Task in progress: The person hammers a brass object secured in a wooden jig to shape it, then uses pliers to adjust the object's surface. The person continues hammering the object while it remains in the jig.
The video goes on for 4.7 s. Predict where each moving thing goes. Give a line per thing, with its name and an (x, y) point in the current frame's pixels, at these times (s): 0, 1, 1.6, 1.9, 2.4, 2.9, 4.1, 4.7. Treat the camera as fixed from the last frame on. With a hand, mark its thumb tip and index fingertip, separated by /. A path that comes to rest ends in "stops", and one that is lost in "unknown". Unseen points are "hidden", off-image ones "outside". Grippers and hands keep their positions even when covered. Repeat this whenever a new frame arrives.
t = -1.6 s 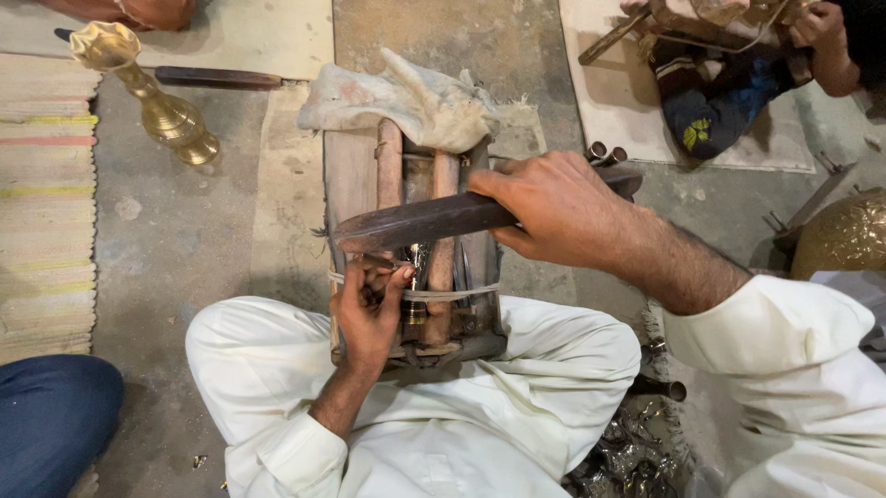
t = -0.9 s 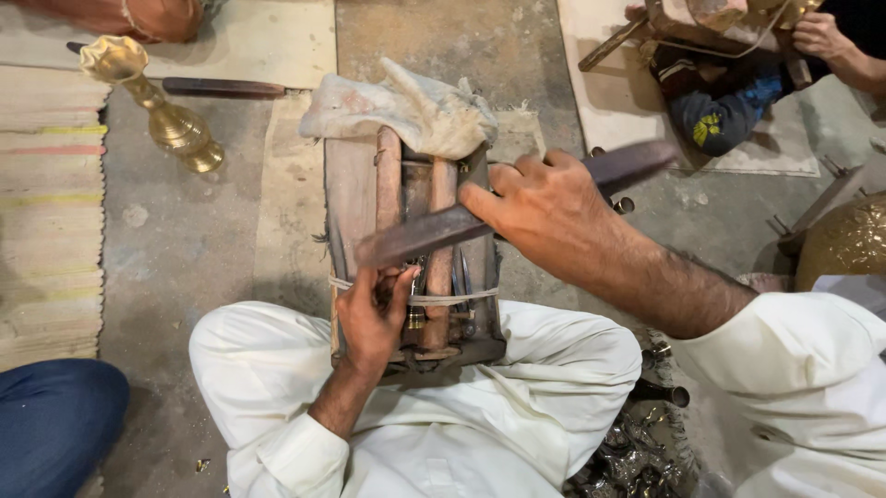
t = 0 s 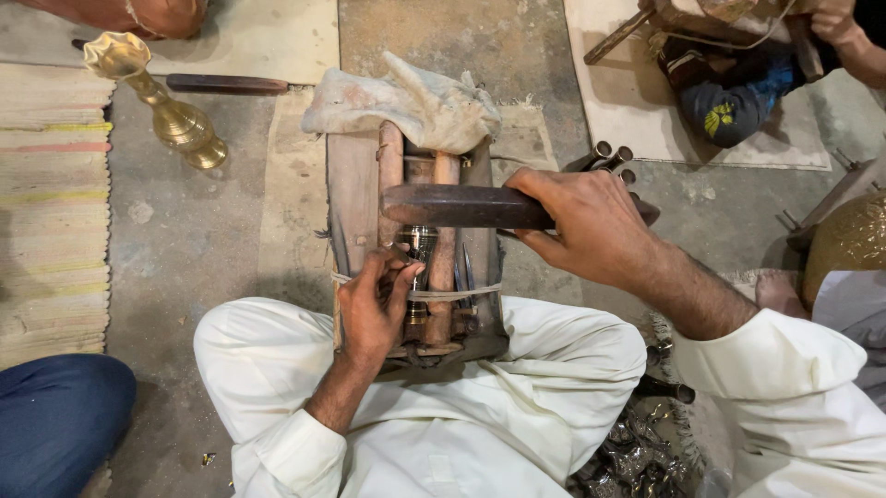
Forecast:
dark wooden striking stick: (515, 208) (550, 223) (542, 215) (544, 215) (564, 229) (575, 237) (538, 264) (433, 223)
small engraving chisel: (399, 256) (402, 257) (412, 272) (417, 256) (430, 258) (442, 253) (406, 213) (366, 248)
left hand: (416, 266)/(400, 254) (416, 268)/(400, 257) (423, 274)/(413, 265) (419, 269)/(413, 250) (431, 269)/(436, 239) (434, 268)/(435, 252) (413, 250)/(410, 220) (386, 268)/(377, 247)
right hand: (517, 232)/(514, 197) (527, 258)/(529, 202) (532, 219)/(503, 195) (540, 224)/(529, 182) (561, 239)/(547, 206) (558, 246)/(571, 217) (513, 279)/(520, 262) (398, 242)/(425, 209)

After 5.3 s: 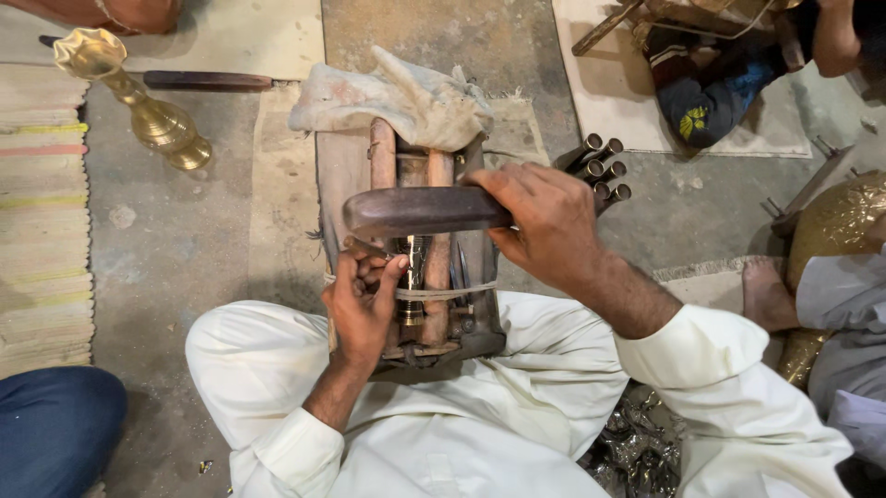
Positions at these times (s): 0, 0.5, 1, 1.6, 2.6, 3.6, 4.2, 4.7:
dark wooden striking stick: (471, 209) (540, 203) (554, 215) (567, 252) (586, 263) (547, 222) (594, 210) (574, 252)
small engraving chisel: (374, 253) (406, 251) (433, 250) (444, 258) (440, 259) (414, 246) (435, 244) (450, 245)
left hand: (399, 260)/(378, 258) (421, 259)/(411, 242) (426, 267)/(429, 240) (424, 268)/(447, 247) (412, 268)/(445, 249) (422, 255)/(413, 233) (434, 258)/(431, 237) (443, 258)/(449, 239)
right hand: (483, 216)/(472, 176) (529, 216)/(510, 185) (552, 235)/(550, 198) (569, 264)/(565, 230) (571, 269)/(585, 236) (543, 223)/(524, 192) (564, 222)/(583, 197) (563, 263)/(570, 229)

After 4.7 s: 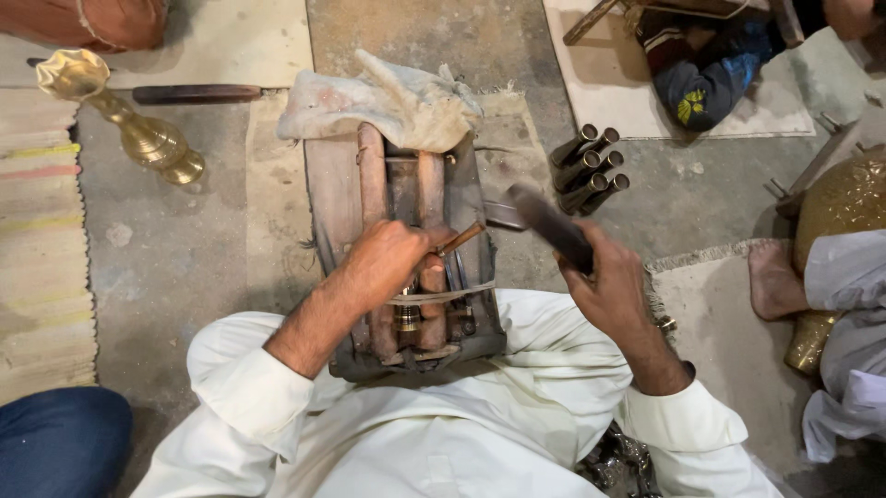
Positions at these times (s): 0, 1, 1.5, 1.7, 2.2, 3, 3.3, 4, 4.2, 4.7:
dark wooden striking stick: (573, 246) (569, 270) (561, 266) (544, 258) (514, 217) (561, 218) (561, 226) (567, 251) (567, 245) (581, 230)
small engraving chisel: (447, 246) (450, 256) (418, 238) (395, 240) (395, 245) (427, 237) (437, 238) stops
left hand: (440, 260)/(445, 240) (430, 264)/(448, 249) (419, 254)/(425, 225) (409, 255)/(393, 243) (407, 256)/(391, 248) (428, 247)/(428, 221) (431, 250)/(439, 224) stops
right hand: (562, 258)/(568, 224) (556, 267)/(568, 253) (558, 283)/(552, 245) (545, 272)/(540, 239) (526, 228)/(508, 195) (560, 231)/(545, 191) (559, 237)/(552, 201) (563, 264)/(560, 230) (559, 256)/(565, 222) (560, 241)/(573, 216)

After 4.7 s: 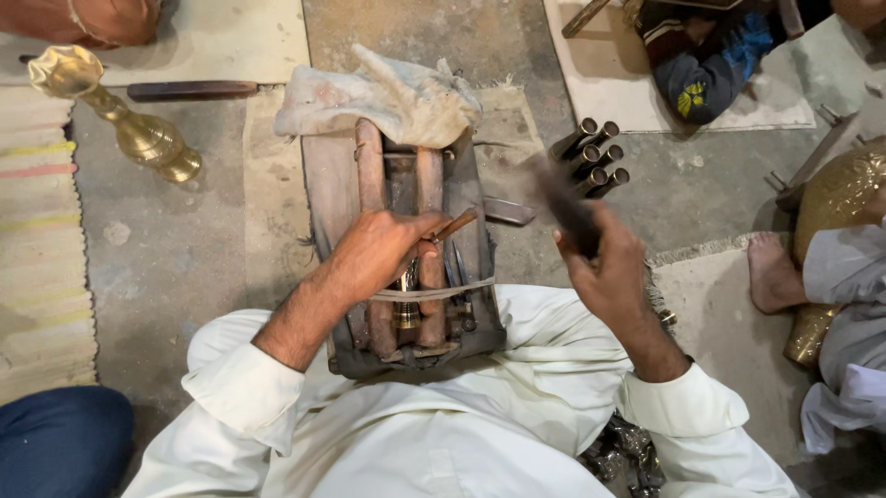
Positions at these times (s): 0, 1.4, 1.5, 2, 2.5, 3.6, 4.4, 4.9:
dark wooden striking stick: (581, 224) (565, 207) (575, 201) (556, 195) (488, 219) (542, 225) (580, 235) (576, 242)
small engraving chisel: (442, 234) (424, 225) (418, 223) (411, 228) (382, 233) (414, 234) (438, 247) (433, 245)
left hand: (429, 249)/(443, 221) (417, 244)/(420, 215) (405, 242)/(413, 209) (407, 247)/(408, 216) (401, 247)/(385, 236) (417, 253)/(409, 225) (430, 260)/(440, 239) (424, 263)/(432, 237)
right hand: (560, 236)/(573, 211) (563, 219)/(549, 184) (570, 212)/(561, 177) (554, 203)/(532, 171) (472, 240)/(484, 215) (518, 232)/(534, 192) (561, 245)/(573, 211) (574, 253)/(575, 220)

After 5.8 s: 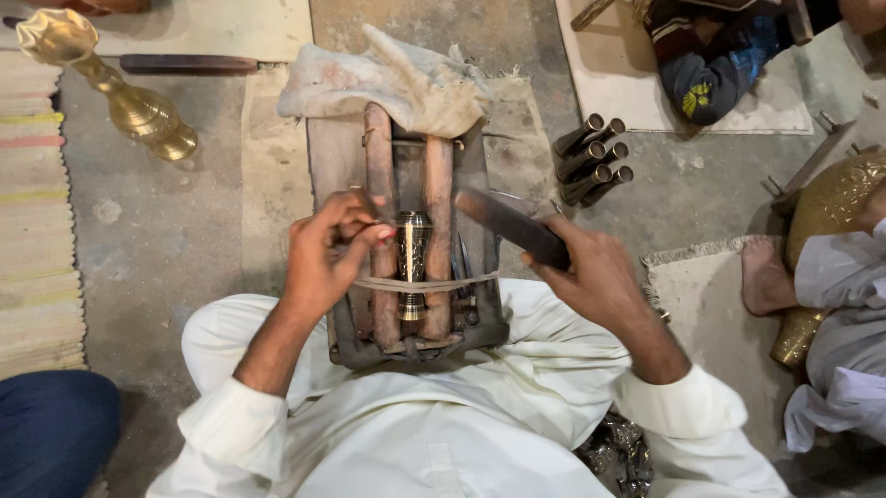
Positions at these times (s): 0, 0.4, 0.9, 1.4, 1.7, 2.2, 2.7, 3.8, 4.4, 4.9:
dark wooden striking stick: (543, 245) (425, 213) (431, 203) (446, 199) (468, 208) (497, 231) (531, 252) (555, 242) (562, 216) (550, 215)
small engraving chisel: (377, 217) (359, 286) (362, 301) (359, 297) (364, 273) (367, 221) (424, 243) (440, 249) (441, 250) (423, 250)
pale elastic strap: (417, 286) (417, 286) (417, 286) (417, 286) (414, 291) (416, 251) (436, 262) stops
left hand: (381, 228)/(378, 201) (362, 308)/(354, 277) (367, 323)/(360, 295) (365, 318)/(358, 289) (365, 290)/(361, 263) (374, 243)/(365, 218) (428, 272)/(421, 241) (437, 268)/(435, 239) (439, 271)/(439, 237) (422, 273)/(416, 251)
right hand: (530, 263)/(541, 236) (397, 238)/(429, 207) (406, 235)/(414, 210) (422, 235)/(415, 212) (432, 234)/(451, 215) (469, 247)/(482, 248) (521, 265)/(503, 240) (556, 260)/(544, 215) (553, 244)/(562, 211) (543, 232)/(542, 190)

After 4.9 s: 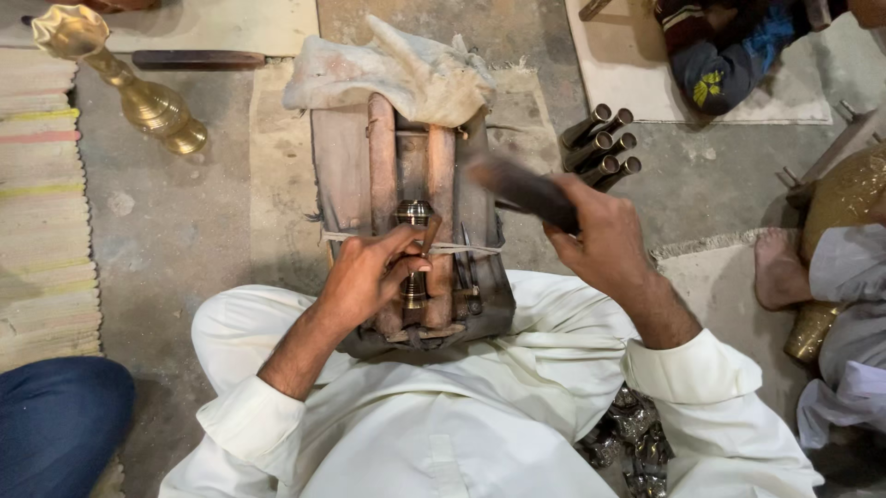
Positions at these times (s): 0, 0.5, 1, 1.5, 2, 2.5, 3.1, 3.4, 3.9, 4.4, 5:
dark wooden striking stick: (554, 205) (557, 198) (555, 189) (466, 193) (439, 196) (519, 214) (553, 216) (560, 208) (543, 180) (515, 159) (515, 169)
small engraving chisel: (426, 241) (425, 245) (423, 240) (354, 225) (362, 241) (432, 238) (435, 243) (434, 239) (408, 240) (402, 241) (411, 242)
left hand: (425, 264)/(420, 242) (424, 266)/(421, 236) (424, 266)/(418, 234) (377, 249)/(367, 223) (380, 266)/(371, 235) (432, 263)/(430, 231) (432, 266)/(428, 234) (430, 264)/(432, 233) (411, 262)/(406, 234) (410, 264)/(408, 244) (419, 270)/(410, 248)
right hand: (546, 223)/(546, 179) (555, 209)/(518, 181) (555, 197)/(525, 167) (440, 226)/(462, 193) (418, 231)/(424, 205) (504, 242)/(510, 209) (555, 228)/(537, 191) (558, 222)/(548, 182) (544, 207)/(534, 165) (521, 185)/(495, 152) (517, 190)/(494, 150)

